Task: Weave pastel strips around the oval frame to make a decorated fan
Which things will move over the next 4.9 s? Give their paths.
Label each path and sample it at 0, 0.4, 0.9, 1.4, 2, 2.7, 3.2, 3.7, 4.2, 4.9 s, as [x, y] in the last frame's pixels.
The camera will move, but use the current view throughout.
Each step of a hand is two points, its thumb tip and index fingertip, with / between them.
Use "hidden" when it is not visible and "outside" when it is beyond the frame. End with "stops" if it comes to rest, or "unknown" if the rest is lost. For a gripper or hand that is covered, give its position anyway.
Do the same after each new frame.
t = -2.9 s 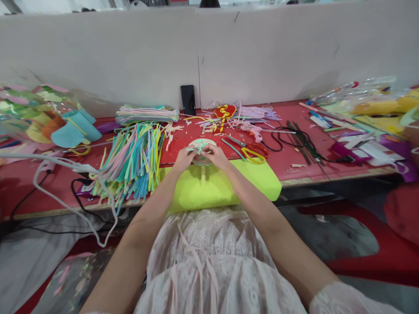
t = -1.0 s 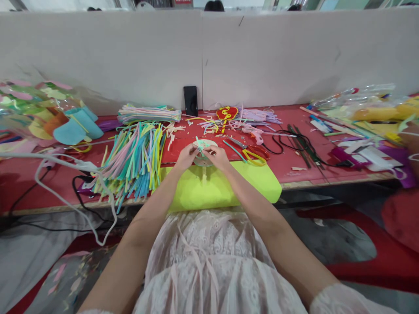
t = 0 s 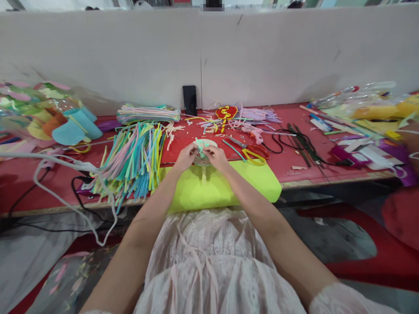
left hand: [198, 152]/[199, 152] [198, 151]/[199, 152] [198, 151]/[198, 153] [198, 151]/[196, 154] [199, 150]/[197, 154] [202, 154]/[200, 151] [196, 148]/[195, 145] [188, 142]/[187, 140] [199, 150]/[199, 149] [199, 152]/[199, 150]

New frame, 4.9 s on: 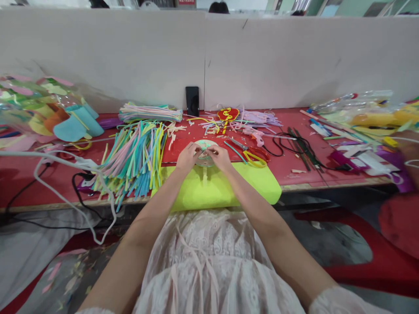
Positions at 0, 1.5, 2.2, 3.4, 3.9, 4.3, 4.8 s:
mint green pipe cleaner: [204, 151] [205, 151] [204, 151] [200, 150] [196, 148] [192, 139] [197, 145]
left hand: [201, 152]/[201, 151] [202, 151]/[201, 154] [203, 151]/[202, 153] [196, 151]/[198, 150] [194, 148]/[193, 146] [188, 144]/[188, 142] [195, 148]/[194, 146]
right hand: [207, 151]/[205, 152] [206, 150]/[205, 153] [206, 150]/[205, 153] [209, 149]/[197, 147] unknown

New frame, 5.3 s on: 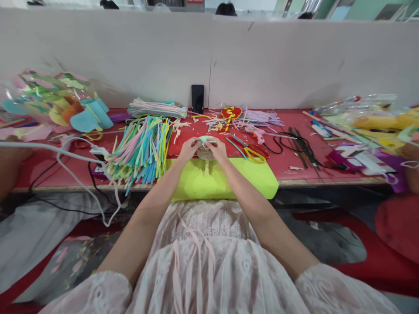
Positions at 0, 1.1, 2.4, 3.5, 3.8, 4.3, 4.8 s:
mint green pipe cleaner: [203, 140] [205, 142] [204, 142] [203, 142] [200, 142] [198, 126] [200, 130]
left hand: [201, 143]/[202, 143] [204, 146]/[204, 146] [203, 145]/[203, 146] [201, 143]/[202, 144] [200, 142]/[199, 144] [194, 127]/[193, 127] [195, 129]/[197, 132]
right hand: [206, 141]/[206, 141] [209, 140]/[208, 138] [207, 142]/[208, 149] [205, 144]/[203, 147] [202, 144]/[201, 146] [211, 111]/[209, 118] unknown

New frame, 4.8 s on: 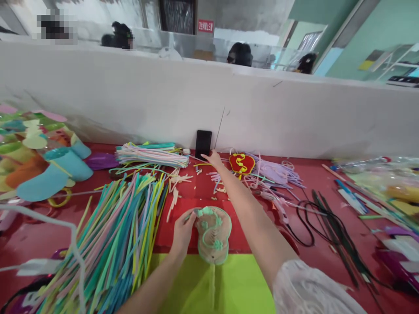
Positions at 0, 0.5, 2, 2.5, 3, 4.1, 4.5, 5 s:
mint green pipe cleaner: [204, 211] [204, 211] [210, 200] [212, 201] stops
left hand: [197, 213]/[199, 211] [197, 212]/[200, 211] [207, 205]/[206, 203] [208, 208]/[208, 207] [208, 209]/[208, 211] [207, 208]/[208, 210] [206, 207]/[209, 210] [208, 209]/[208, 207]

